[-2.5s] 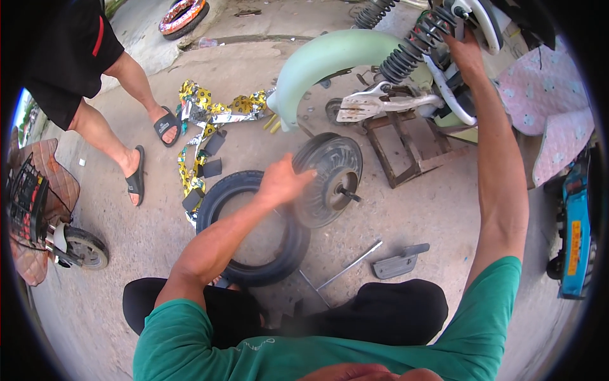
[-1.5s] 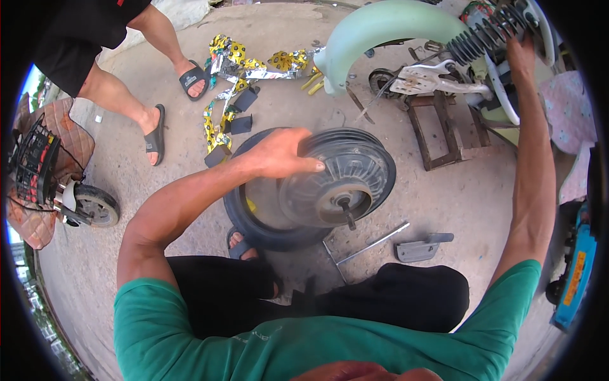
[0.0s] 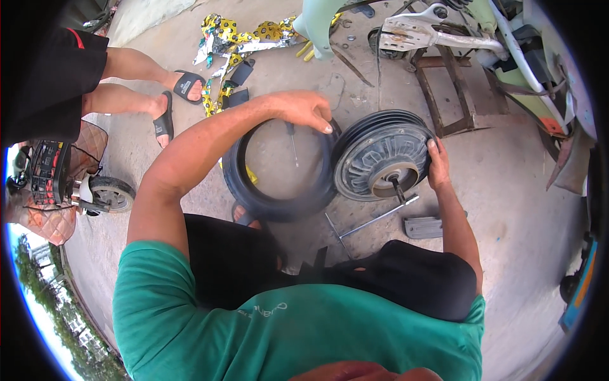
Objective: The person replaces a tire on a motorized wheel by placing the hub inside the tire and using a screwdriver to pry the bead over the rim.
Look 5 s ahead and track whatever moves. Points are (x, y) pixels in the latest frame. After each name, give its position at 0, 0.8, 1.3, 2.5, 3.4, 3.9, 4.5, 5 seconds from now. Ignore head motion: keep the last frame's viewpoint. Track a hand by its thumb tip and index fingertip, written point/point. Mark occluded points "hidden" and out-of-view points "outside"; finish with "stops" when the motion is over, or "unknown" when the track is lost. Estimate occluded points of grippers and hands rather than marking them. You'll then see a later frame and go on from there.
metal wheel hub motor: (384, 157) (378, 142) (394, 141) (366, 142) stops
black rubber tire: (282, 160) (240, 136) (301, 151) (367, 141) stops
left hand: (326, 133)/(326, 117) (202, 104)/(205, 74) (248, 98)/(249, 58) (345, 109)/(340, 62) (347, 49)/(354, 73) (355, 52)/(357, 73) (352, 63)/(355, 79) (348, 54)/(351, 71)
right hand: (430, 140)/(424, 133) (421, 130)/(422, 132) (425, 126)/(421, 120) (448, 129)/(423, 120) (436, 125)/(421, 114) (438, 123)/(423, 116) (412, 128)/(436, 102) (414, 115)/(431, 94)

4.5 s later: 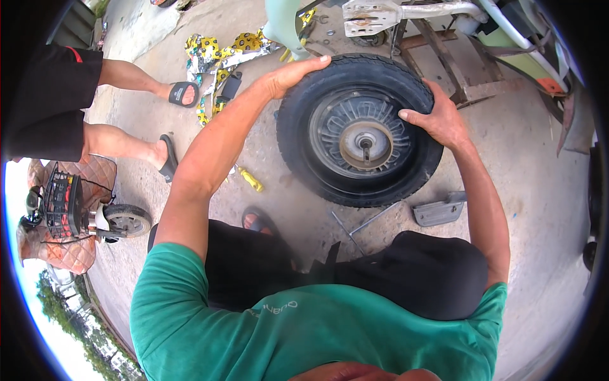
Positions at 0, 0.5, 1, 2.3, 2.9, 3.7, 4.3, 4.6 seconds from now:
left hand: (331, 58)/(339, 74) (325, 50)/(334, 66) (327, 57)/(336, 74) (299, 82)/(300, 95) (311, 93)/(305, 97) (291, 95)/(290, 105) (279, 91)/(276, 95) (288, 87)/(293, 103)
right hand: (404, 113)/(426, 82) (403, 98)/(419, 74) (406, 102)/(420, 80) (406, 102)/(420, 77) (410, 102)/(427, 91) (400, 93)/(420, 82) (391, 93)/(415, 79) (397, 93)/(414, 85)

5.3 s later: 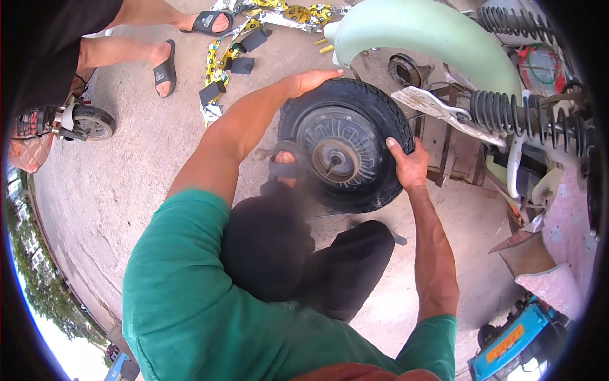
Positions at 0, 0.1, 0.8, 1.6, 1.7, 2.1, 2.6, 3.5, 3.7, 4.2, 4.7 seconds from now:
left hand: (343, 68)/(344, 83) (348, 73)/(348, 89) (342, 73)/(342, 87) (349, 193)/(347, 183) (374, 184)/(374, 173) (417, 146)/(403, 124) (423, 149)/(400, 131) (419, 147)/(395, 125) (424, 151)/(406, 131) (256, 119)/(248, 103) (237, 111)/(228, 99)
right hand: (388, 140)/(403, 138) (393, 144)/(408, 140) (394, 141)/(401, 137) (387, 136)/(403, 131) (386, 136)/(405, 129) (380, 140)/(390, 127) (389, 144)/(401, 141) (385, 153)/(393, 146) (393, 150)/(396, 147) (403, 151)/(405, 145) (412, 156)/(410, 151)

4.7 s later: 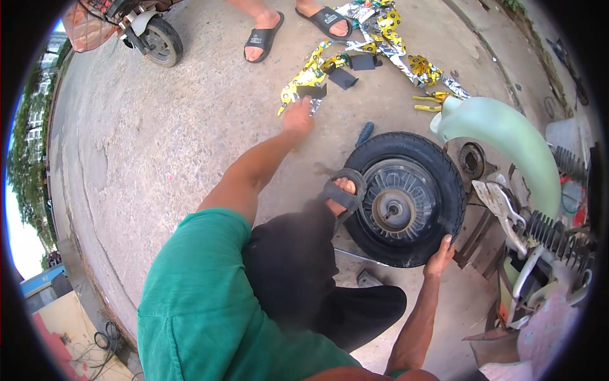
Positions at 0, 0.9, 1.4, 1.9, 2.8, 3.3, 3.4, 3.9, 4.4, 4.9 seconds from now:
screwdriver with dark blue handle: (364, 136) (364, 136) (364, 136) (364, 136) (364, 136) (364, 136) (362, 139) (310, 119) (273, 182) hidden
left hand: (311, 118)/(308, 102) (319, 147)/(318, 139) (256, 179)/(257, 170) (260, 146)/(262, 142) (264, 135)/(264, 133) (364, 140)/(375, 134) (358, 144)/(376, 143) (294, 120)/(300, 112) (251, 181)/(260, 172) (409, 126)/(398, 116)
right hand: (449, 236)/(445, 231) (447, 231)/(443, 227) (444, 220)/(442, 215) (452, 231)/(448, 224) (383, 295)/(383, 293) (343, 362)/(339, 360) (362, 339)/(364, 336) (427, 280)/(431, 283) (432, 240)/(442, 239) (434, 233)/(446, 233)

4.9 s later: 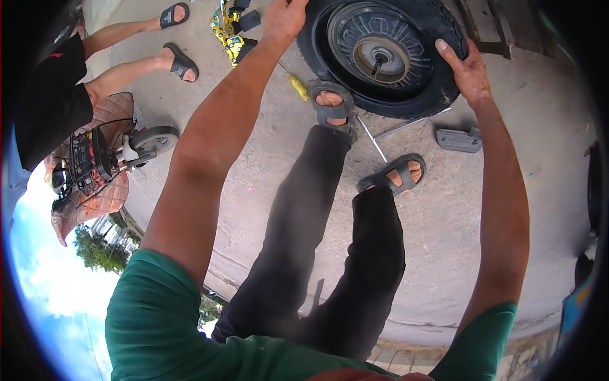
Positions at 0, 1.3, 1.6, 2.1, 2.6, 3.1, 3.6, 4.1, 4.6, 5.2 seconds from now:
screwdriver with dark blue handle: hidden hidden hidden outside outside (372, 71) (388, 70) (381, 73) (413, 89) (446, 107)
left hand: outside/(292, 1) outside outside (314, 2)/outside outside (373, 72)/(373, 56) (393, 62)/(389, 59) (402, 60)/(394, 70) (437, 108)/(427, 124) (462, 129)/(447, 125)
right hand: (437, 46)/(461, 34) (449, 55)/(460, 45) (447, 52)/(455, 41) (444, 59)/(450, 47) (452, 56)/(454, 45) (465, 54)/(463, 42) (470, 51)/(463, 40) (472, 52)/(464, 41) (478, 62)/(468, 49) (464, 57)/(448, 43)

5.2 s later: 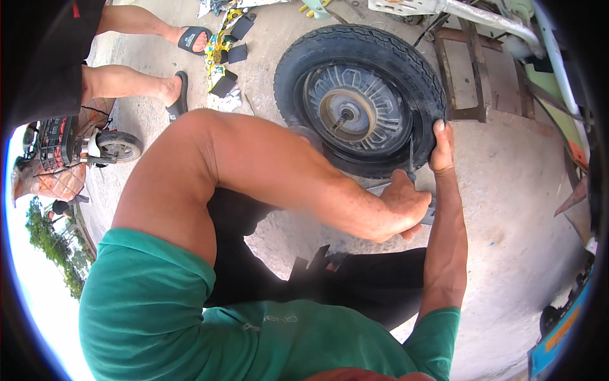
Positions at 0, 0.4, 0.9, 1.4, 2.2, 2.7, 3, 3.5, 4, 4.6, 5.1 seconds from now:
black rubber tire: (361, 101) (361, 100) (362, 100) (365, 106) (389, 109) (383, 107) (382, 107) (381, 107) (381, 107) (369, 106) (367, 100)
screwdriver with dark blue handle: (411, 170) (422, 179) (417, 174) (352, 123) (349, 90) (348, 89) (350, 92) (346, 87) (344, 85) hidden hidden
left hand: (426, 195)/(409, 191) (437, 203)/(425, 195) (431, 194)/(423, 181) (343, 136)/(332, 134) (341, 95)/(335, 102) (340, 93)/(335, 98) (346, 98)/(339, 101) (337, 96)/(333, 96) (342, 89)/(337, 86) (349, 81)/(340, 73) (367, 24)/(349, 26)

